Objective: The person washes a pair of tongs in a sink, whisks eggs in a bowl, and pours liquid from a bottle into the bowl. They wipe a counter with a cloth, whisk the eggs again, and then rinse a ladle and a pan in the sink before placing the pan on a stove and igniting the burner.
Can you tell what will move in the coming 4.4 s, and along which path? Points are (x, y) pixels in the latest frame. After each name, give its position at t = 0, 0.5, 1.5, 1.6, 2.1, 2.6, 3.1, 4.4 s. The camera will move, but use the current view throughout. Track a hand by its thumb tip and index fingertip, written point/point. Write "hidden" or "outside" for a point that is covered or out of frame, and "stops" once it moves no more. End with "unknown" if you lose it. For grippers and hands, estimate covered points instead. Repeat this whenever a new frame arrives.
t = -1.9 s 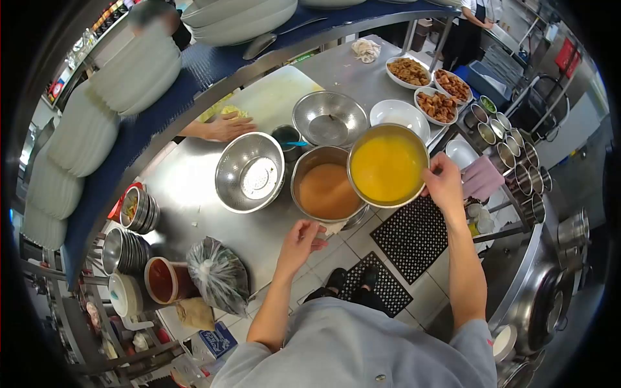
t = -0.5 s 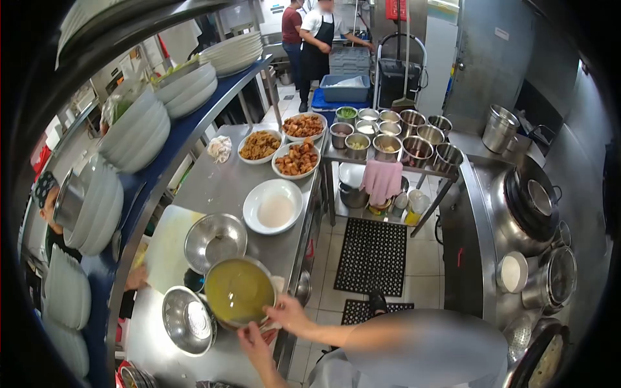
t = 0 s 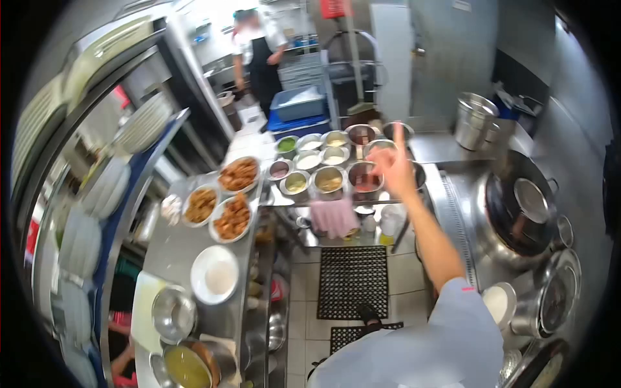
steel mixing bowl for beaten egg: (187, 367) (187, 367) (191, 353) (189, 340) outside hidden hidden hidden

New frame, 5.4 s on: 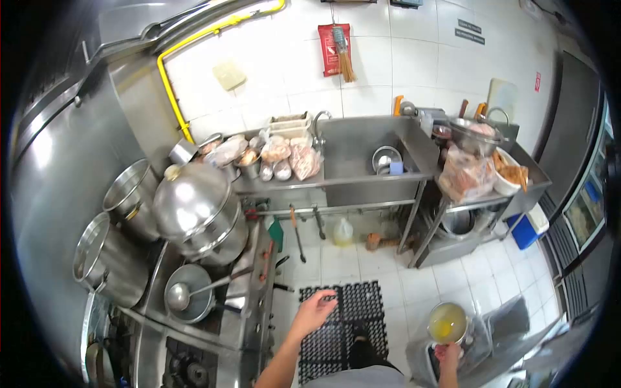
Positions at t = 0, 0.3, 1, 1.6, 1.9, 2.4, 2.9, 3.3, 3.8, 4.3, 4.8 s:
steel mixing bowl for beaten egg: (447, 324) (426, 222) (357, 171) (351, 160) (353, 178) (353, 161) (352, 160) (354, 155) (353, 132) (354, 147) (354, 155)
blue sponge: (396, 168) (396, 168) (396, 168) (396, 168) (396, 172) (350, 161) (344, 171) (342, 153) (352, 157) (345, 158) (357, 168)
left hand: (334, 306)/(332, 297) (340, 204)/(336, 197) (334, 139)/(328, 142) (339, 151)/(338, 155) (342, 179)/(337, 180) (345, 158)/(342, 163) (342, 158)/(343, 161) (346, 152)/(345, 152) (345, 136)/(345, 128) (347, 146)/(341, 145) (344, 153)/(343, 152)
right hand: (448, 336)/(444, 337) (434, 239)/(432, 241) (369, 166)/(371, 167) (374, 154)/(371, 150) (400, 168)/(397, 163) (352, 160)/(350, 155) (344, 164)/(343, 164) (345, 156)/(343, 148) (350, 149)/(350, 151) (346, 156)/(346, 153) (362, 164)/(358, 162)

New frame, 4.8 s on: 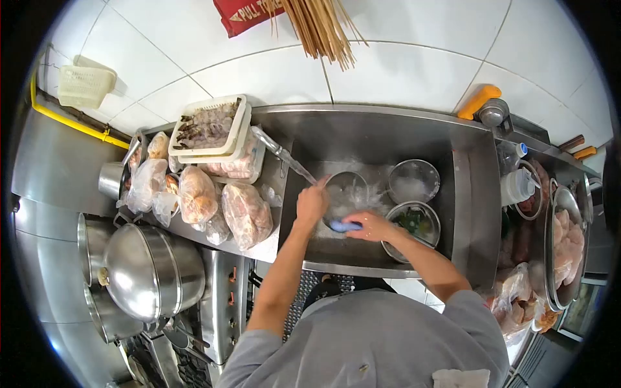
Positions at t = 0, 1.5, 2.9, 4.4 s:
steel mixing bowl for beaten egg: (345, 197) outside outside outside
left hand: (324, 192)/(325, 183) outside outside unknown
right hand: (351, 233)/(347, 222) (264, 326)/(265, 321) outside outside

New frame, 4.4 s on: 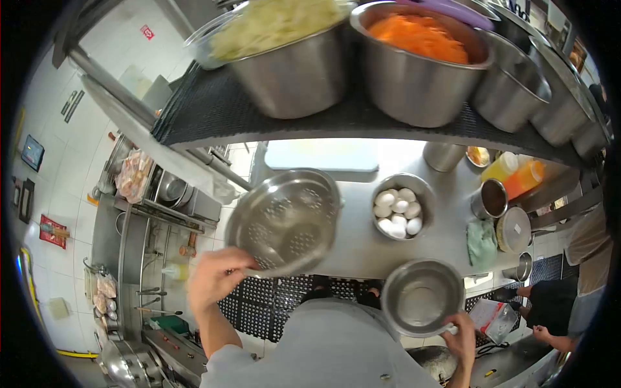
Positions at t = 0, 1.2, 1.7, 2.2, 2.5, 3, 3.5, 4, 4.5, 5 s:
perforated steel colander: (284, 223) (234, 257) (268, 211) (280, 187) (280, 187) (280, 187) (280, 187) (280, 187) (280, 187) hidden
light green cloth: hidden (352, 251) (273, 277) (445, 255) (444, 239) (354, 220) (386, 242) (412, 232) (308, 237) hidden
steel pot of white eggs: (402, 208) (402, 208) (402, 208) (402, 208) (398, 212) (265, 265) (153, 101) (171, 96) hidden hidden
left hand: (250, 269)/(256, 264) (213, 274)/(214, 262) (237, 234)/(238, 224) (323, 240)/(325, 241) (372, 220)/(369, 220) (214, 253)/(215, 258) (106, 113)/(120, 120) (152, 246)/(162, 232) (261, 345)/(263, 346) (217, 366)/(223, 364)
right hand: (436, 330)/(443, 321) (331, 255)/(343, 245) (270, 253)/(273, 234) (431, 261)/(447, 257) (438, 231)/(453, 226) (344, 232)/(349, 217) (379, 260)/(385, 246) (394, 243)/(405, 233) (284, 246)/(284, 233) (207, 295)/(207, 287)

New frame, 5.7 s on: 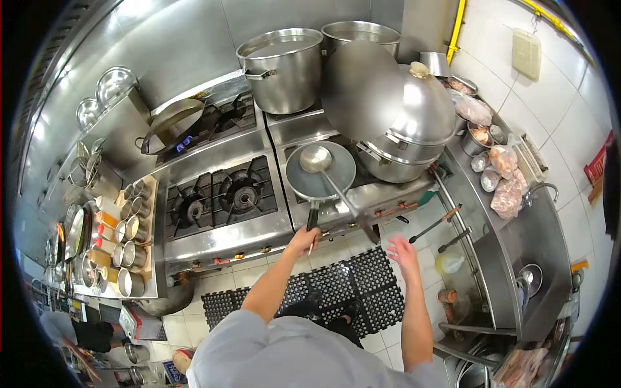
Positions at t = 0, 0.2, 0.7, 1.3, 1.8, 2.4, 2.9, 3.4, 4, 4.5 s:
gray frying pan with black handle: (320, 171) (321, 190) (384, 245) (529, 197) (518, 177) (516, 245) (526, 247) stops
long steel ladle: (333, 184) (325, 207) (487, 263) (544, 236) (546, 245) (551, 244) (554, 238) stops
left hand: (319, 231)/(316, 236) (304, 258)/(302, 259) (318, 295)/(319, 286) (487, 250)/(491, 236) (494, 244)/(491, 241) (483, 275)/(481, 272) (495, 271)/(494, 264) (493, 277)/(491, 271) (501, 273)/(499, 267) (502, 273)/(500, 266)
right hand: (394, 241)/(390, 240) (339, 246)/(333, 249) (461, 330)/(466, 318) (534, 273)/(543, 261) (537, 276)/(538, 272) (551, 268)/(549, 264) (556, 265)/(553, 261) (555, 269)/(553, 265) (556, 271)/(553, 267) (556, 278)/(552, 271)

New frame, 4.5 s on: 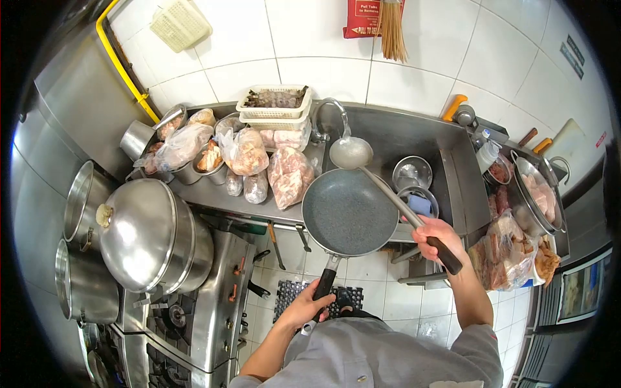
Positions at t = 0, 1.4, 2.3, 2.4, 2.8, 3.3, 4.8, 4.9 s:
long steel ladle: (379, 183) (369, 186) (370, 187) (370, 188) (372, 186) (373, 186) (368, 189) (368, 189)
right hand: (422, 230)/(408, 220) (398, 222)/(397, 225) (396, 223)/(398, 227) (396, 223)/(397, 226) (399, 220)/(399, 223) (401, 221)/(401, 222) (390, 227)/(385, 221) (390, 227)/(386, 221)

